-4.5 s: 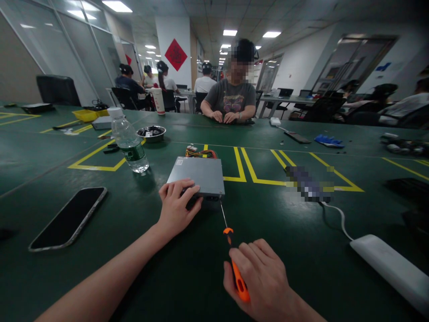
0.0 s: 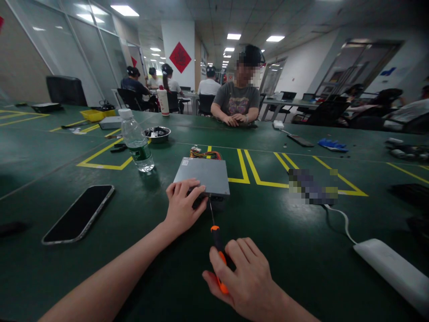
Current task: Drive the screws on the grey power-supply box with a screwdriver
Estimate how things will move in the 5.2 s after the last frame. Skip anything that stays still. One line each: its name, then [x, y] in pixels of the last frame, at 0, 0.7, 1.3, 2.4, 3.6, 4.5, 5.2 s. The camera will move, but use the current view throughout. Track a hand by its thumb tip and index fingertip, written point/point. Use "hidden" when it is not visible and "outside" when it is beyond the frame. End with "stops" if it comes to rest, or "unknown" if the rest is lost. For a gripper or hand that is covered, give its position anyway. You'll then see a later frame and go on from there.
right hand: [210, 268]/[210, 254] [217, 264]/[213, 251] [219, 259]/[215, 252] [218, 264]/[210, 256] [214, 263]/[211, 251] [221, 260]/[213, 254] [214, 258]/[206, 258]

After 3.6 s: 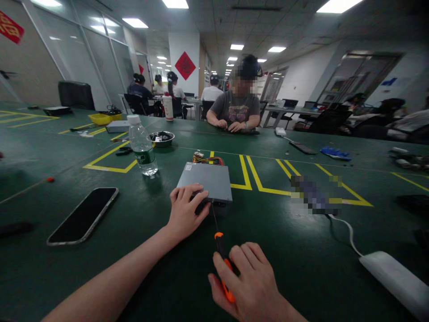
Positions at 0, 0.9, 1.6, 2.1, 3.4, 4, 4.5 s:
orange and black screwdriver: [221, 247] [223, 247] [217, 249] [230, 249] [243, 250] [240, 249] [238, 250]
right hand: [217, 270]/[214, 258] [224, 267]/[216, 261] [217, 265]/[209, 265] [233, 270]/[225, 261] [246, 265]/[239, 257] [244, 264]/[239, 258] [238, 268]/[231, 262]

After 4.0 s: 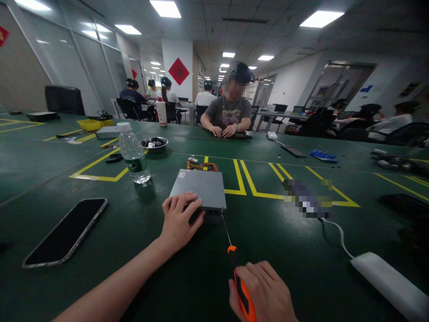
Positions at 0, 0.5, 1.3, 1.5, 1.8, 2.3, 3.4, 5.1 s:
orange and black screwdriver: [235, 261] [232, 262] [234, 262] [235, 261] [234, 261] [232, 262] [226, 265] [213, 260]
right hand: [239, 277]/[234, 271] [232, 282]/[225, 276] [228, 283]/[236, 263] [235, 282]/[235, 269] [231, 282]/[232, 268] [234, 282]/[228, 270] [228, 284]/[225, 270] [210, 279]/[211, 265]

